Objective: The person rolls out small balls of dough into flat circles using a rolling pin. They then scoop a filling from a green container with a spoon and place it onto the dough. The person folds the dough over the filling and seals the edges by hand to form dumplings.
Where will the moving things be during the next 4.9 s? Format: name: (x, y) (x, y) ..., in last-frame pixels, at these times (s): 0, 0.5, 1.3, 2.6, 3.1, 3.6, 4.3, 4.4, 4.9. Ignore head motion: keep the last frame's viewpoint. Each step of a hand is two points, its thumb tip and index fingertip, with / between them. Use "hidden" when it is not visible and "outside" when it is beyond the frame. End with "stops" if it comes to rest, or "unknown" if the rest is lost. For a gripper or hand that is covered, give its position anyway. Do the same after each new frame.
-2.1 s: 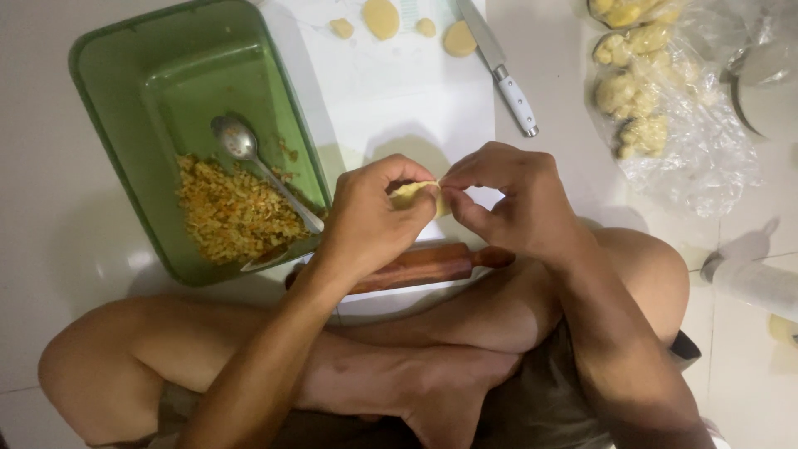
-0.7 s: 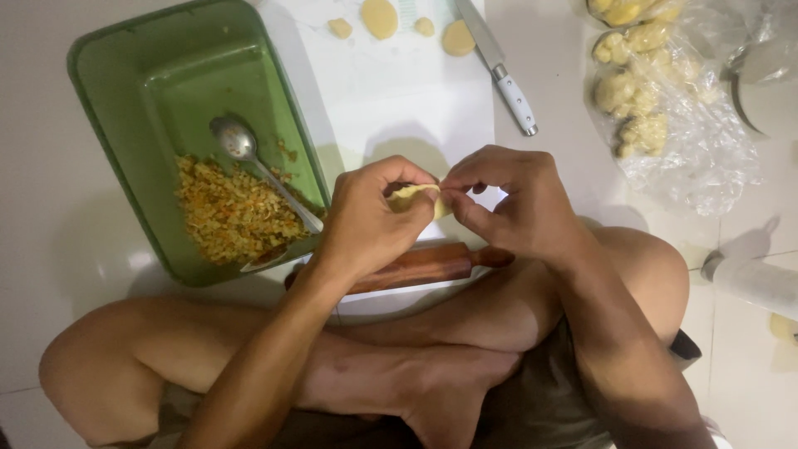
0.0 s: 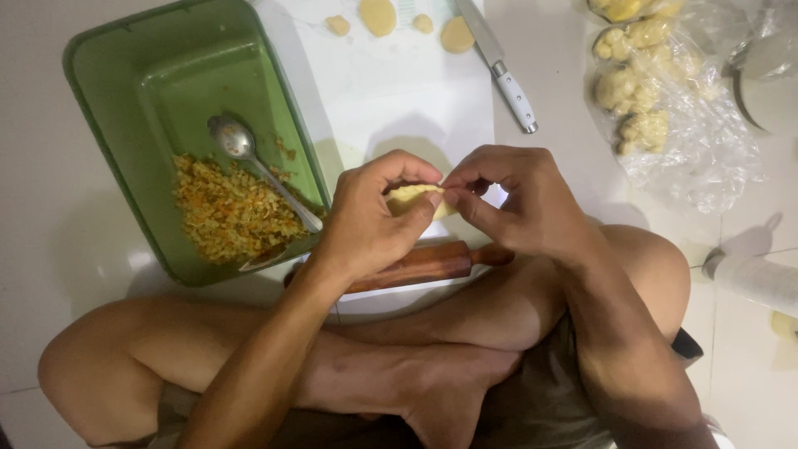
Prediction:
left hand: (433, 202)/(441, 180) (429, 209)/(440, 198) (434, 202)/(440, 181) (431, 197)/(435, 186) (436, 197)/(442, 187) (433, 202)/(441, 195) (438, 190)/(439, 179) (438, 192)/(439, 185) (432, 198)/(438, 192)

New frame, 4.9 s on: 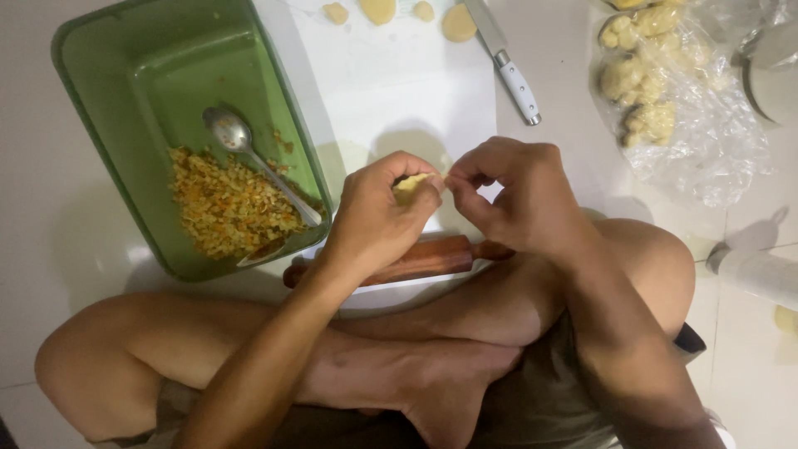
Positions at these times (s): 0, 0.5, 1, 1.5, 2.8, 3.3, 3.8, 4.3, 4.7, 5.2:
half-moon dumpling: (411, 185) (413, 180) (419, 187) (416, 187) (438, 174) (422, 147) (427, 150) (426, 148) (394, 79) (323, 52)
left hand: (435, 192)/(440, 187) (433, 174)/(437, 168) (432, 170)/(434, 169) (430, 165)/(434, 164) (419, 156)/(424, 126) (386, 128)/(398, 116) (391, 130)/(408, 116) (398, 137)/(402, 116) (363, 132)/(346, 110) (326, 114)/(307, 86)
right hand: (453, 183)/(456, 186) (448, 185)/(445, 180) (444, 181)/(444, 183) (443, 174)/(435, 177) (430, 184)/(435, 157) (467, 145)/(459, 154) (464, 143)/(461, 150) (421, 160)/(430, 140) (379, 82)/(402, 72) (309, 24)/(317, 15)

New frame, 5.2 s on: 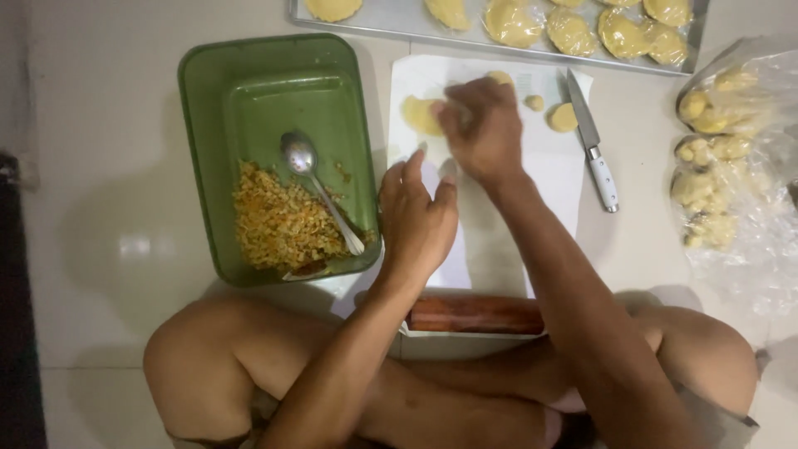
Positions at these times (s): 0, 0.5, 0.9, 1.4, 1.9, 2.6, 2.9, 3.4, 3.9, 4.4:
wooden rolling pin: (476, 314) (476, 314) (476, 314) (479, 319) (503, 296) (508, 225) (511, 238) (513, 219) (511, 219) (510, 234)
larger dough disc: (499, 81) (495, 87) (487, 204) (519, 250) stops
left hand: (444, 179)/(422, 150) (478, 208)/(469, 191) (466, 208)/(463, 189) (476, 239)/(471, 203) (502, 245)/(486, 193) (470, 171)/(448, 196) (479, 210)/(462, 220) (452, 166)/(445, 187) (451, 146)/(443, 169) (466, 187)/(458, 186)
right hand: (439, 103)/(442, 95) (505, 82)/(510, 85) (495, 204)/(496, 192) (487, 363)/(485, 293) (524, 317)/(512, 273) (503, 212)/(520, 207) (523, 208)/(534, 218) (531, 174)/(545, 199) (523, 185)/(535, 191) (522, 222)/(524, 213)

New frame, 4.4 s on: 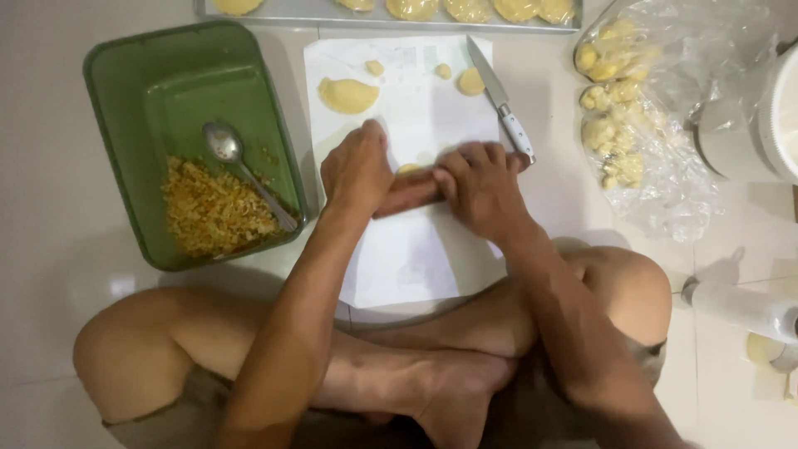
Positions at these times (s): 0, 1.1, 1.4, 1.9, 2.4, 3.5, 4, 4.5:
wooden rolling pin: (426, 186) (454, 281) (454, 281) (454, 281) (454, 281) (440, 184) (436, 196) (436, 249)
larger dough disc: (411, 171) (433, 159) (451, 149) (448, 157) (427, 184) hidden (426, 171) (423, 188)
left hand: (386, 150)/(380, 151) (421, 149)/(428, 142) (442, 151)/(435, 132) (445, 158)/(441, 144) (420, 175)/(411, 183) (429, 180)/(410, 168) (417, 171)/(403, 181) (411, 174)/(417, 165)
right hand: (439, 175)/(445, 170) (456, 200)/(451, 167) (460, 154)/(462, 149) (452, 149)/(455, 150) (447, 164)/(439, 160) (444, 208)/(437, 172) (447, 227)/(461, 202) (442, 187)/(444, 177)

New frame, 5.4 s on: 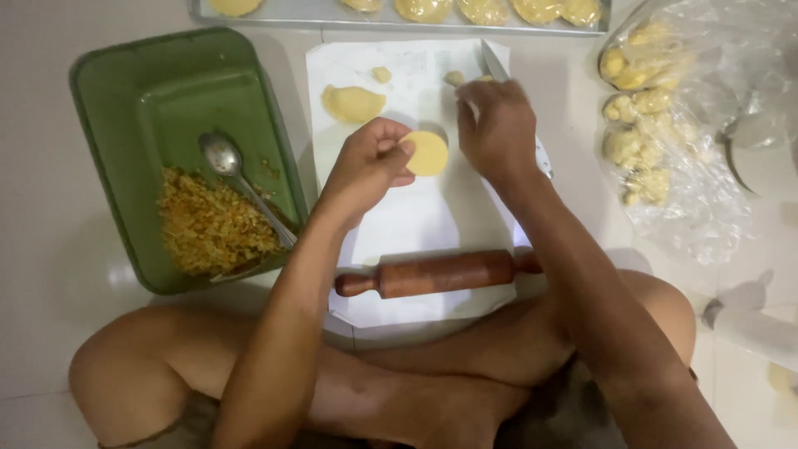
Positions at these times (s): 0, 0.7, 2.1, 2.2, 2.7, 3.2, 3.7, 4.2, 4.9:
larger dough disc: (424, 153) (420, 145) (401, 164) stops
small dough piece: (454, 79) (467, 194) (422, 225) (422, 222) (424, 229) stops
left hand: (409, 143)/(410, 143) (414, 145)/(417, 131) (417, 231)/(391, 243) (425, 230)/(392, 241) (422, 229)/(390, 220) (415, 221)/(393, 239) (415, 233)/(392, 241) (415, 221)/(394, 241) (417, 223)/(396, 241)
right hand: (468, 102)/(461, 102) (470, 200)/(472, 194) (434, 234)/(448, 233) (432, 234)/(449, 234) (439, 228)/(454, 233) (438, 219)/(452, 227) (429, 210)/(458, 235) (436, 214)/(451, 231) (417, 228)/(458, 227)

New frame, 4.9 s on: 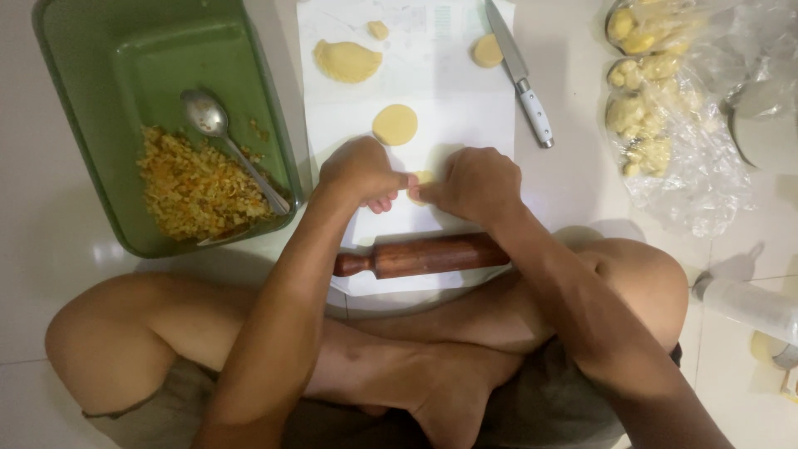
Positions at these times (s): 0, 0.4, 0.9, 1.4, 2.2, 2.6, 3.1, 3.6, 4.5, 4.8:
wooden rolling pin: (441, 254) (441, 254) (441, 254) (441, 254) (442, 234) (435, 189) (428, 197) (433, 226) (438, 278) (438, 278)
small dough piece: (421, 187) (425, 185) (427, 187) (424, 187) (429, 231) (429, 231) (429, 231) (429, 231) (422, 204) (424, 206)
left hand: (412, 184)/(391, 203) (408, 193)/(388, 205) (409, 188)/(391, 200) (403, 190)/(391, 200) (401, 181)/(390, 189) (407, 132)/(384, 136) (398, 159)/(379, 160) (396, 211)/(383, 199) (385, 191)/(392, 167) (386, 187)/(392, 163)
right hand: (412, 190)/(454, 190) (423, 206)/(450, 197) (440, 183)/(456, 192) (430, 168)/(455, 191) (458, 234)/(449, 190) (441, 153)/(454, 120) (436, 164)/(440, 139) (444, 217)/(463, 156) (417, 173)/(417, 167) (416, 175)/(415, 164)

